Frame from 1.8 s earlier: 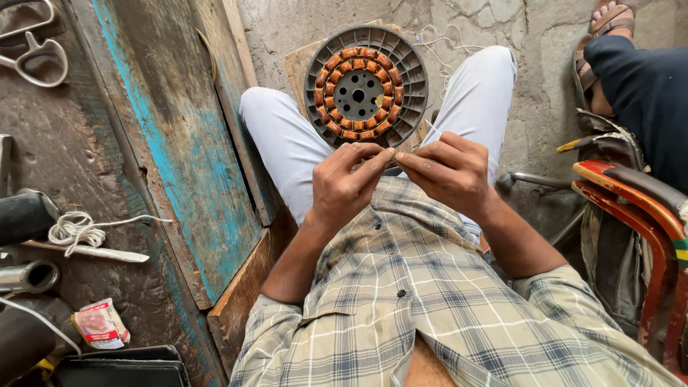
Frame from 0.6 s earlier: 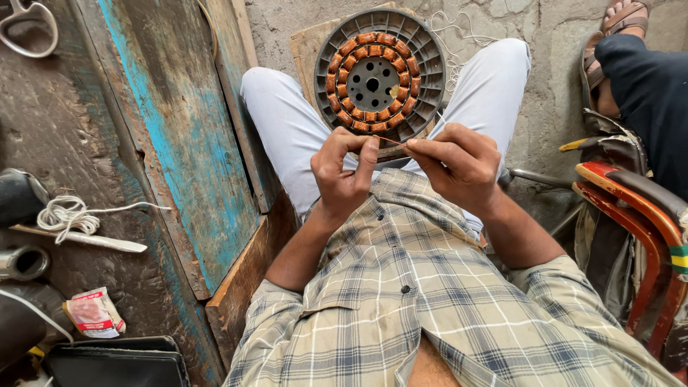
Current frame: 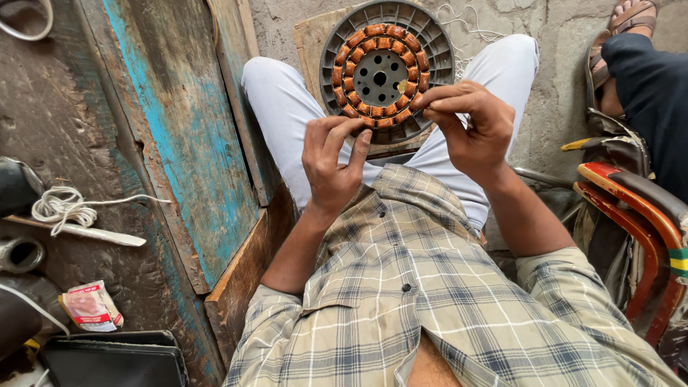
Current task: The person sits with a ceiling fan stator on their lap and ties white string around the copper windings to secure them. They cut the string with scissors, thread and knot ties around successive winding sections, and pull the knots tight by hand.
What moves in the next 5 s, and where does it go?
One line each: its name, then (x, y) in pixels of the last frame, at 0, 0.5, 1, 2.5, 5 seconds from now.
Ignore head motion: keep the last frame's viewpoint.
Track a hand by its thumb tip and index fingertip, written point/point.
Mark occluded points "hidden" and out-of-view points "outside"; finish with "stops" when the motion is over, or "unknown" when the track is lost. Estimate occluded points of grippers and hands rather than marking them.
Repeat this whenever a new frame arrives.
long white tying string: (460, 34) (460, 30) (463, 34) (467, 120) (464, 118)
left hand: (371, 135)/(362, 122) (375, 135)/(362, 118) (392, 148)/(389, 141) (326, 168)/(352, 164) (319, 167)/(338, 161)
right hand: (424, 110)/(435, 110) (409, 89)/(414, 85) (395, 100)/(397, 82) (654, 77)/(679, 63) unknown

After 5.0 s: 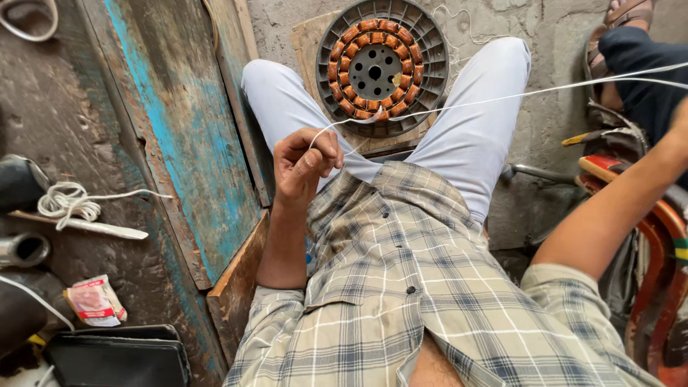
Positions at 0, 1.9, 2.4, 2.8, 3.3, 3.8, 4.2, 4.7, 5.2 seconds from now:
long white tying string: (457, 105) (460, 112) (401, 134) (469, 115) (387, 168) (446, 135) (473, 142) (496, 172) (454, 150)
left hand: (316, 157)/(335, 153) (312, 154)/(333, 151) (321, 148)/(340, 151) (348, 132)/(360, 140) (351, 129)/(360, 134) (331, 135)/(339, 141) (363, 128)/(350, 112) (477, 179)/(480, 162) (441, 150)/(450, 137)

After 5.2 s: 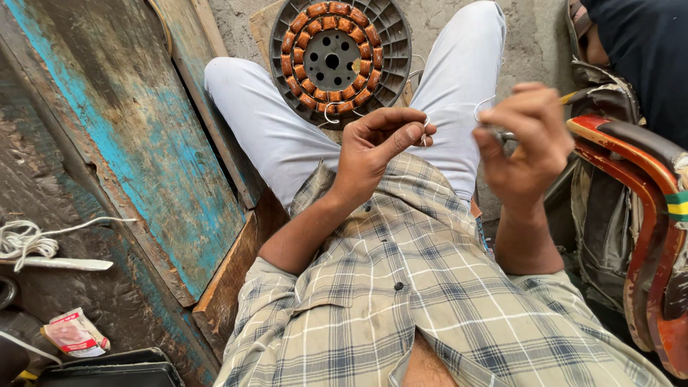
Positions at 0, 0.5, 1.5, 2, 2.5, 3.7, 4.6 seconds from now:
long white tying string: (426, 131) (428, 115) (438, 139) (426, 136) (424, 137) (408, 136) (391, 121)
left hand: (413, 133)/(421, 118) (416, 130)/(420, 109) (432, 147)/(434, 135) (418, 145)/(421, 133) (417, 149)/(420, 139) (402, 143)/(405, 137) (386, 127)/(387, 131)
right hand: (454, 128)/(477, 104) (426, 127)/(435, 123) (452, 140)/(451, 137) (456, 139)/(458, 118) (431, 138)/(439, 126) (415, 145)/(423, 129) (486, 61)/(485, 63)

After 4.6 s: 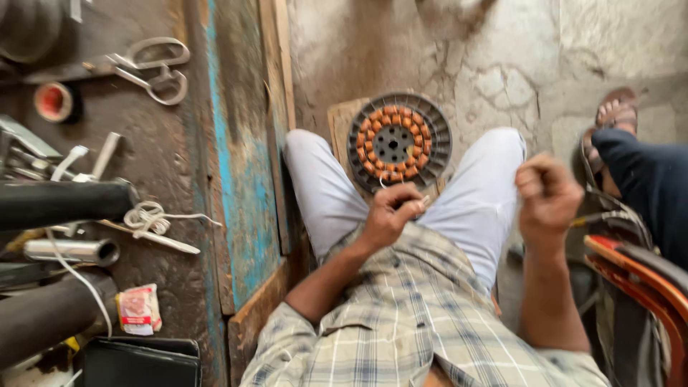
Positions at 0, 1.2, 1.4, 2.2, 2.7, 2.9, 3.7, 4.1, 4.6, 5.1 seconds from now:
right hand: (507, 169)/(507, 171) (532, 188)/(519, 188) (554, 166)/(554, 167) (444, 208)/(445, 201) (478, 188)/(477, 183) (441, 211)/(444, 194) (553, 128)/(572, 122) (435, 209)/(441, 197) (464, 193)/(463, 190) (440, 204)/(439, 179)

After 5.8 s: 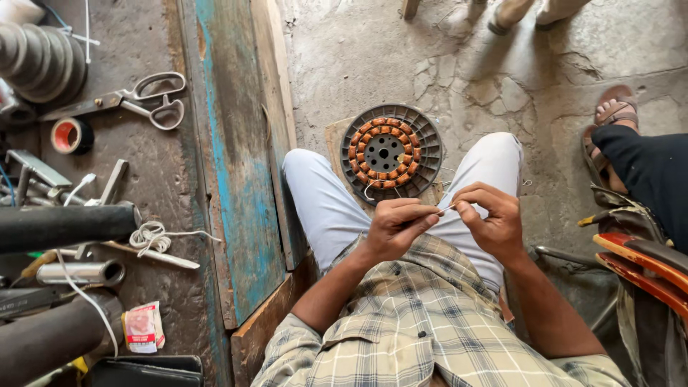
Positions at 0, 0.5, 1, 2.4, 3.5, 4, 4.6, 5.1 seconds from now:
long white tying string: (443, 211) (433, 200) (477, 199) (479, 181) (490, 187) (473, 200) (406, 201) (391, 200)
left hand: (435, 220)/(439, 212) (435, 218)/(436, 213) (378, 204)/(357, 191) (359, 200)/(371, 204) (377, 198)/(379, 195) (374, 203)/(382, 195) (376, 196)/(379, 194) (368, 197)/(374, 197)
right hand: (462, 204)/(457, 204) (454, 224)/(454, 190) (588, 186)/(584, 187) (567, 156)/(608, 136) (646, 175)/(645, 178) (413, 217)/(418, 205) (415, 219)/(410, 215) (396, 218)/(395, 208)

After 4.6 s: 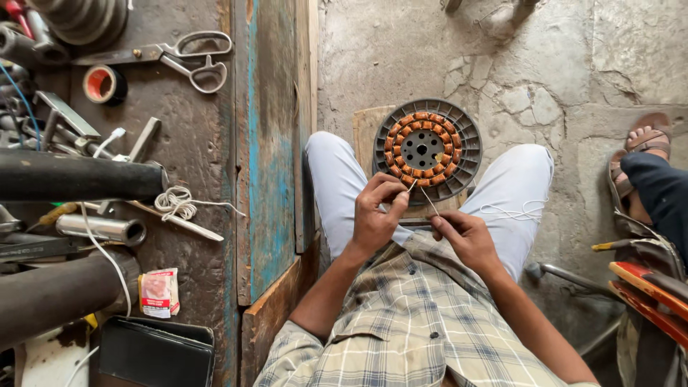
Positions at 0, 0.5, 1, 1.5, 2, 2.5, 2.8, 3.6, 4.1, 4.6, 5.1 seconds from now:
long white tying string: (430, 201) (417, 198) (411, 190) (414, 185) (411, 182) (420, 182) (421, 184) (425, 184) (410, 198) (420, 189) (415, 196)
left hand: (403, 192)/(406, 191) (393, 192)/(399, 193) (406, 193)/(410, 193) (415, 200)/(416, 191) (405, 185)/(406, 178) (410, 203)/(409, 199) (411, 201)/(406, 200) (412, 195)/(409, 192) (412, 200)/(411, 195) stops
right hand: (434, 221)/(429, 215) (420, 217)/(420, 208) (420, 195)/(420, 185) (421, 190)/(422, 179) (418, 181)/(421, 176) (430, 162)/(440, 160) (437, 168)/(440, 162) (445, 190)/(448, 182) (404, 187)/(413, 189) (410, 168)/(415, 146) (417, 190)/(431, 180)

